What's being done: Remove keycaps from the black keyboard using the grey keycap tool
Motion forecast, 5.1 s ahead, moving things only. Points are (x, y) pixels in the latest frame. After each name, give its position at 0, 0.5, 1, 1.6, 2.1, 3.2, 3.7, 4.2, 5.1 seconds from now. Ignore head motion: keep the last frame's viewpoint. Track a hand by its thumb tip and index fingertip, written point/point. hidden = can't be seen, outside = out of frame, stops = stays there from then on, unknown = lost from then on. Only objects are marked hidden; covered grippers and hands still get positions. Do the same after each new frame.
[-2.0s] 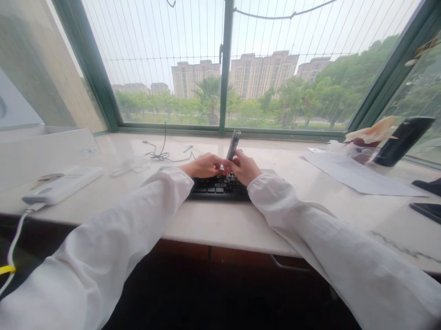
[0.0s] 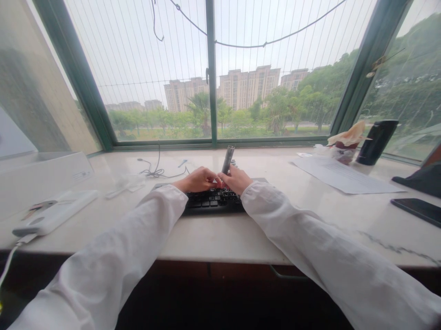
left hand: (221, 186)/(220, 187) (223, 185)/(224, 184) (223, 187)/(221, 186) (222, 188)/(220, 186) (222, 185)/(220, 184) (216, 179)/(213, 180) (218, 191)/(220, 189) stops

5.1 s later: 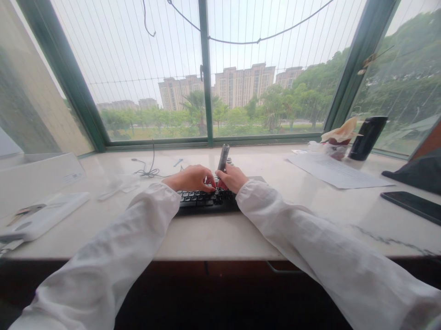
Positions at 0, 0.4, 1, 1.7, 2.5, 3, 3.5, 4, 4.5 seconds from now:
grey keycap tool: (223, 160) (222, 160) (217, 160) (215, 160) (214, 161) (213, 162) (211, 162) stops
right hand: (217, 172)/(218, 176) (214, 173)/(214, 172) (210, 174)/(211, 174) (208, 175)/(211, 175) (208, 176)/(212, 176) (212, 184)/(211, 176) (207, 178)/(213, 178) stops

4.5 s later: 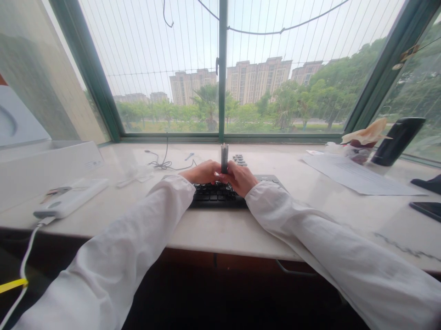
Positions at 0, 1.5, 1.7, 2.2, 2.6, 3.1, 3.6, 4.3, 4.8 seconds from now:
grey keycap tool: (224, 159) (230, 154) (226, 155) (227, 154) (234, 149) (238, 148) (261, 135) (274, 139) (272, 140)
left hand: (223, 180)/(225, 182) (224, 181)/(225, 177) (225, 188)/(219, 181) (229, 178)/(226, 177) (229, 166)/(228, 165) (229, 166)/(229, 171) (222, 157)/(220, 162) (217, 160)/(216, 158) (217, 168)/(217, 164)
right hand: (221, 175)/(225, 174) (222, 170)/(227, 169) (222, 172)/(227, 171) (224, 170)/(228, 168) (229, 164)/(232, 161) (230, 162)/(232, 160) (246, 147)/(247, 148) (260, 147)/(259, 149) (260, 147)/(257, 148)

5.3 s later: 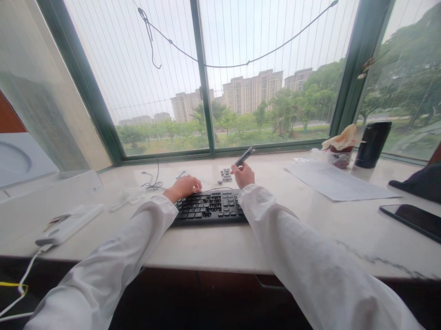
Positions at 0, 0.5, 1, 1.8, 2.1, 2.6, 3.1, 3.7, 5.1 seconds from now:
grey keycap tool: (243, 158) (243, 158) (243, 159) (243, 159) (242, 159) (230, 161) (228, 162) (253, 156) (240, 160)
small dark keycap: hidden hidden hidden (199, 186) (203, 179) (210, 180) (211, 181) (206, 181) (221, 173)
left hand: (200, 190)/(201, 190) (199, 186)/(201, 187) (197, 190)/(197, 190) (198, 188)/(199, 187) (202, 182)/(205, 181) (209, 184)/(211, 181) (210, 184)/(210, 182) (207, 183)/(206, 181) (219, 178)/(218, 175)
right hand: (234, 165)/(233, 167) (233, 166)/(233, 167) (233, 166)/(232, 168) (232, 167)/(232, 168) (232, 167)/(231, 169) (222, 171)/(223, 171) (220, 174)/(221, 174) (242, 164)/(243, 166) (238, 169)/(240, 171)

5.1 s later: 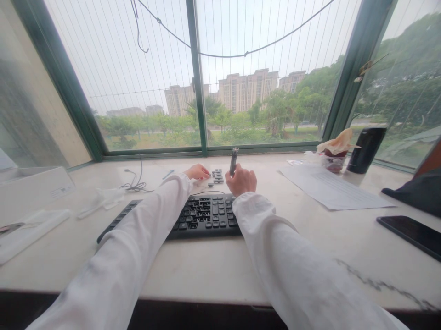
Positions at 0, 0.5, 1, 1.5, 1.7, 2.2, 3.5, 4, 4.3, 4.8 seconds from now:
grey keycap tool: (233, 162) (232, 162) (230, 163) (218, 164) (210, 171) (205, 180) stops
left hand: (210, 179)/(209, 176) (210, 179)/(209, 175) (199, 171)/(198, 170) (193, 188)/(193, 188) (198, 196)/(198, 189) (193, 202)/(196, 207) (193, 216)/(194, 212) stops
right hand: (230, 172)/(233, 174) (230, 172)/(232, 174) (226, 172)/(229, 174) (213, 176)/(216, 176) (201, 186)/(204, 188) (197, 195)/(200, 198) stops

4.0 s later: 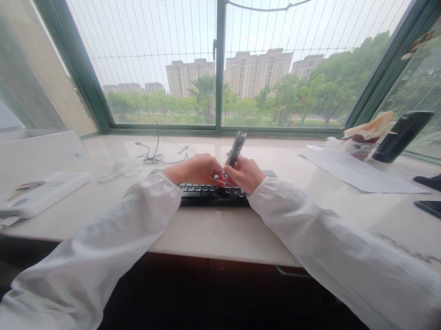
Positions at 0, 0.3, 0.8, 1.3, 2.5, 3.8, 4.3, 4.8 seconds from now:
right hand: (225, 167)/(227, 173) (225, 166)/(228, 173) (227, 167)/(228, 171) (226, 168)/(227, 171) (223, 168)/(225, 171) (219, 166)/(222, 170) stops

